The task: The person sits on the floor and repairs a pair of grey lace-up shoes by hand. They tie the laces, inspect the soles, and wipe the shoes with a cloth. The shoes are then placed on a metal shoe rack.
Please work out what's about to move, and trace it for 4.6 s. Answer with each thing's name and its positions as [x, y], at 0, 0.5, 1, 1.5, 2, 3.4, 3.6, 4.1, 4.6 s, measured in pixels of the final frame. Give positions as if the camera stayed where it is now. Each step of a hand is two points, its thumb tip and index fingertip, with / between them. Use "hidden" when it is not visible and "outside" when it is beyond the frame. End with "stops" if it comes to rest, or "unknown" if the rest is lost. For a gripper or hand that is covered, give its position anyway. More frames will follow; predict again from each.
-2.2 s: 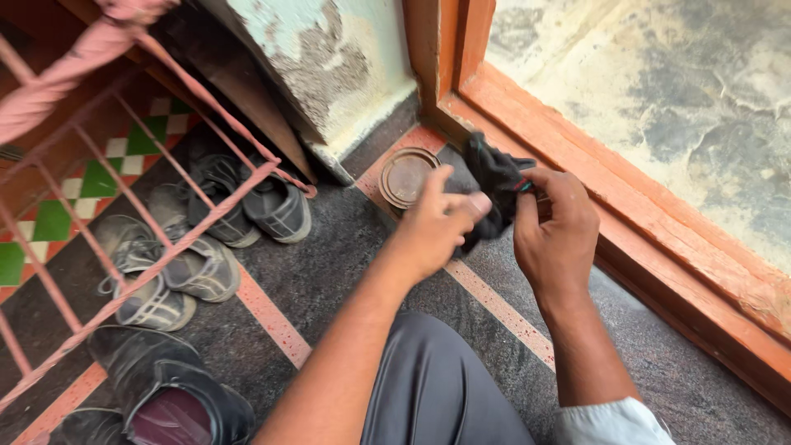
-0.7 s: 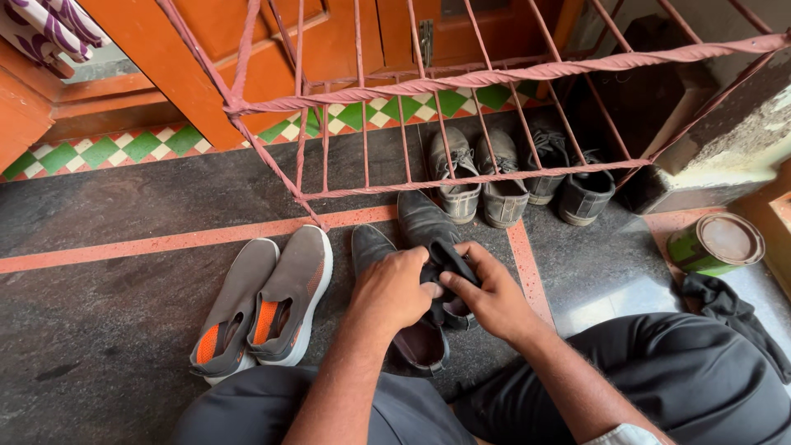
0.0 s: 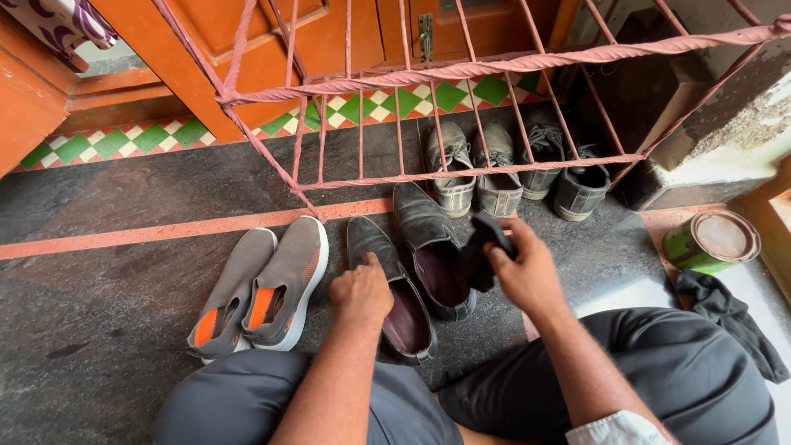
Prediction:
black sock with teal and red stripes: [484, 251] [528, 240] stops
black leather loafer: [391, 287] [395, 283] [431, 214] [426, 167] [390, 170] [407, 201] [422, 179] [414, 202] [418, 149]
left hand: [382, 291]/[365, 254] [373, 273]/[379, 246] [387, 237]/[381, 198] [373, 175]/[378, 151] [383, 171]/[394, 154] [370, 170]/[383, 179] [392, 182]/[392, 183] [376, 170]/[381, 181] [362, 165]/[374, 177]
right hand: [491, 250]/[494, 229] [419, 298]/[429, 274] [423, 275]/[420, 222] [434, 194]/[460, 124] [443, 181]/[452, 116] [455, 179]/[462, 123] [449, 190]/[458, 137] [453, 184]/[460, 130] [425, 202]/[420, 189]

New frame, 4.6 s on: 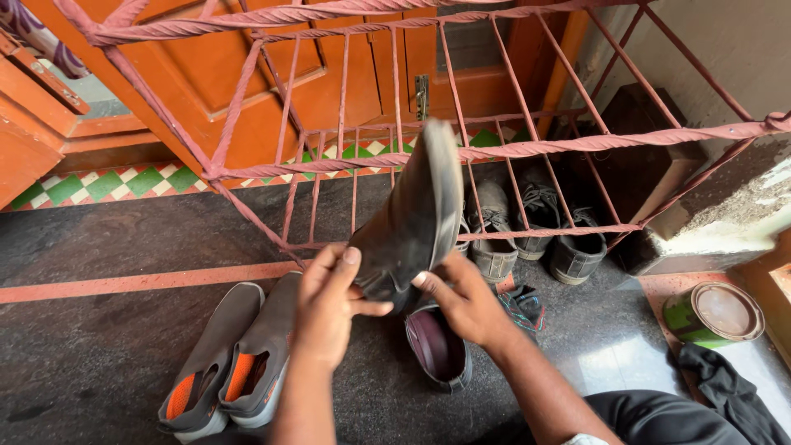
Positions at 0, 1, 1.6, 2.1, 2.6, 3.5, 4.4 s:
black sock with teal and red stripes: [524, 309] [510, 301] [404, 323] [375, 356] [368, 333] hidden hidden
black leather loafer: [410, 229] [369, 320] [366, 324] [362, 319] [363, 310] [356, 293] [351, 295]
black leather loafer: [438, 340] [438, 340] [438, 340] [438, 340] [438, 340] [438, 340] [410, 287]
left hand: [351, 250]/[363, 259] [337, 339]/[338, 339] [350, 348]/[357, 335] [363, 358]/[366, 343] [348, 340]/[332, 323] [354, 330]/[335, 318] [446, 359]/[450, 329]
right hand: [417, 279]/[412, 263] [501, 316]/[513, 301] [406, 339]/[403, 302] [389, 362]/[375, 340] [372, 374]/[368, 339] [385, 360]/[362, 343] [471, 304]/[473, 261]

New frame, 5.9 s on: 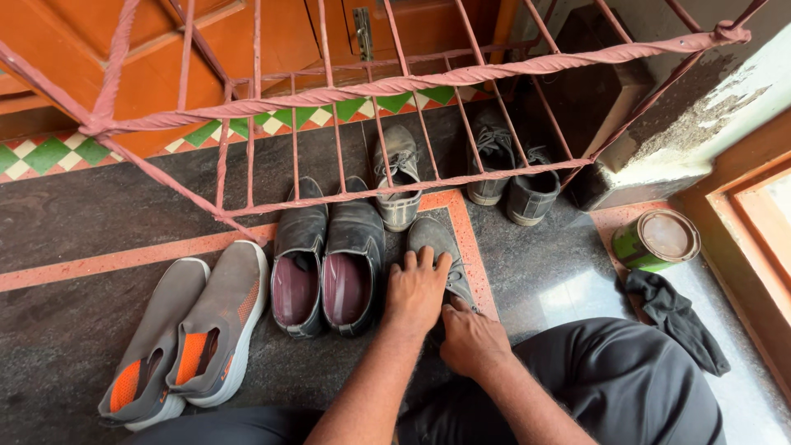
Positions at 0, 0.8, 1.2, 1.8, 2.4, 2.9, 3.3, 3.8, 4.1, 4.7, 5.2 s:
plain black sock: [674, 316] [674, 316] [674, 316] [608, 282] [552, 253] [460, 301] [473, 296] [477, 299] [469, 299] hidden hidden
left hand: [436, 284]/[439, 261] [449, 265]/[442, 255] [449, 266]/[443, 253] [450, 278]/[445, 251] [456, 280]/[447, 251] [449, 275]/[444, 264] [449, 278]/[440, 262] [449, 283]/[440, 263] [449, 284]/[439, 264] [442, 279]/[439, 269] [442, 272]/[439, 262]
right hand: [452, 338]/[447, 316] [458, 345]/[451, 321] [458, 342]/[448, 313] [631, 289]/[626, 270] [569, 272]/[570, 235] [481, 320]/[491, 327] [477, 313]/[503, 291] [484, 321]/[499, 264] [483, 310]/[490, 295] [468, 342]/[441, 289] [465, 299]/[486, 277]

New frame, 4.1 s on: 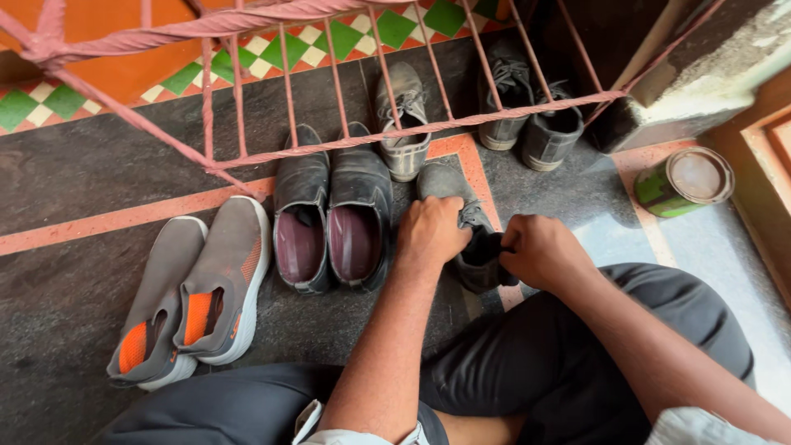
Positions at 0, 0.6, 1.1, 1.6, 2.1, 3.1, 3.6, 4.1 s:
black leather loafer: [302, 210] [302, 210] [302, 210] [302, 210] [302, 210] [305, 172] [314, 219] [303, 250]
black leather loafer: [358, 208] [358, 208] [358, 208] [358, 208] [358, 208] [358, 208] [378, 225] [401, 257]
grey lace-up shoe: [462, 225] [458, 224] [468, 220] [466, 221] [523, 221] [513, 45] stops
grey lace-up shoe: [403, 121] [403, 121] [403, 121] [392, 104] [430, 173] [433, 70] stops
left hand: [467, 233]/[456, 214] [459, 229]/[456, 218] [461, 222]/[457, 210] [422, 191]/[406, 144] [448, 210]/[454, 197] [338, 192]/[313, 183] [351, 295]/[355, 277] [328, 357]/[323, 335]
right hand: [504, 259]/[511, 244] [488, 292]/[458, 239] [487, 248]/[507, 225] [509, 232]/[497, 207] [586, 233]/[566, 198] [478, 128]/[492, 121] [416, 247]/[415, 227] [470, 278]/[455, 233]

